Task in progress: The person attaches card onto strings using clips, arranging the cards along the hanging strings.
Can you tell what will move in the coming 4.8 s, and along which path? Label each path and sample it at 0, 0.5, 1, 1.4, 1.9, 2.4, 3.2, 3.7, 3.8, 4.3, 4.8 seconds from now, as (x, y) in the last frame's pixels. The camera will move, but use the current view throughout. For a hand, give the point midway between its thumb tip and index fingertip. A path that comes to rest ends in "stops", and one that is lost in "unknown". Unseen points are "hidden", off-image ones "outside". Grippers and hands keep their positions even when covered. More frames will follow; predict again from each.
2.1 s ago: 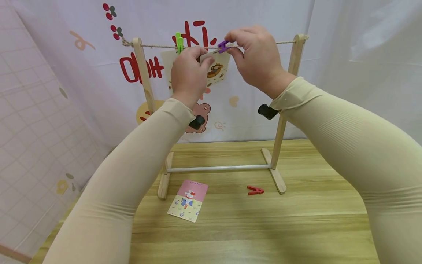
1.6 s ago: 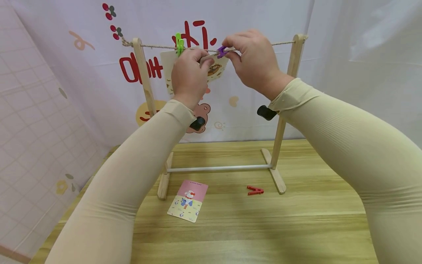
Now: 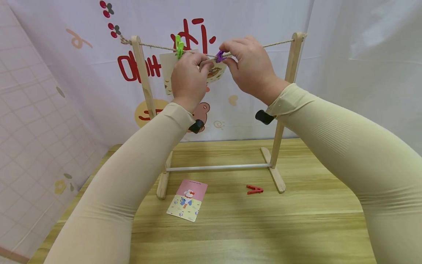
purple clothespin: (220, 56) (220, 56) (220, 55) (220, 54) (220, 52) (221, 45) stops
left hand: (212, 61) (212, 61) (212, 61) (212, 60) (210, 58) (204, 54) (208, 120) (202, 178) (199, 185) (196, 195) (196, 196)
right hand: (221, 55) (222, 55) (221, 54) (221, 50) (222, 48) (225, 47) (243, 106) (248, 167) (250, 174) (253, 190) (256, 190)

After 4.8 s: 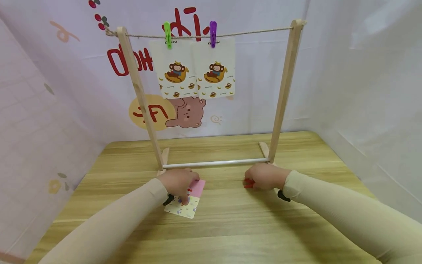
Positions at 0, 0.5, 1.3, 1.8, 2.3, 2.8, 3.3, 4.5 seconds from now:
pink and yellow cartoon card: (186, 198) (186, 199) (191, 197) (192, 198) (193, 196) (196, 195) (199, 193) (211, 181)
red clothespin: (249, 183) (249, 184) (250, 184) (247, 185) (246, 181) (247, 178) (247, 176) (248, 161)
left hand: (194, 194) (193, 195) (194, 190) (190, 189) (190, 190) (195, 185) (200, 177) (210, 165)
right hand: (254, 187) (254, 187) (251, 188) (246, 189) (248, 187) (248, 183) (247, 181) (243, 164)

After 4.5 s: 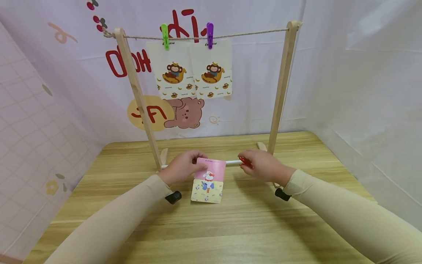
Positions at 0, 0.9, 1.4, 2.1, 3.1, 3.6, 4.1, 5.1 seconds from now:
pink and yellow cartoon card: (208, 180) (216, 146) (221, 134) (232, 119) (242, 89) (243, 78) (246, 68) (250, 57)
red clothespin: (245, 160) (248, 142) (248, 134) (250, 118) (256, 90) (258, 73) (260, 61) (265, 39)
left hand: (208, 165) (215, 143) (219, 130) (227, 117) (235, 85) (234, 71) (237, 62) (243, 47)
right hand: (241, 164) (247, 146) (248, 136) (251, 122) (257, 89) (260, 72) (263, 60) (267, 38)

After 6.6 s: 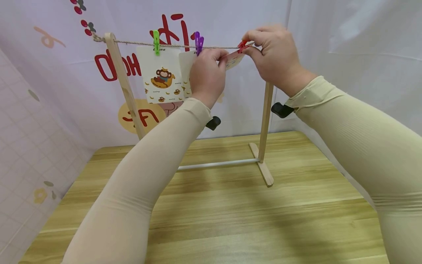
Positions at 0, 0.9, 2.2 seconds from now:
right hand: (241, 46) (240, 46) (243, 33)

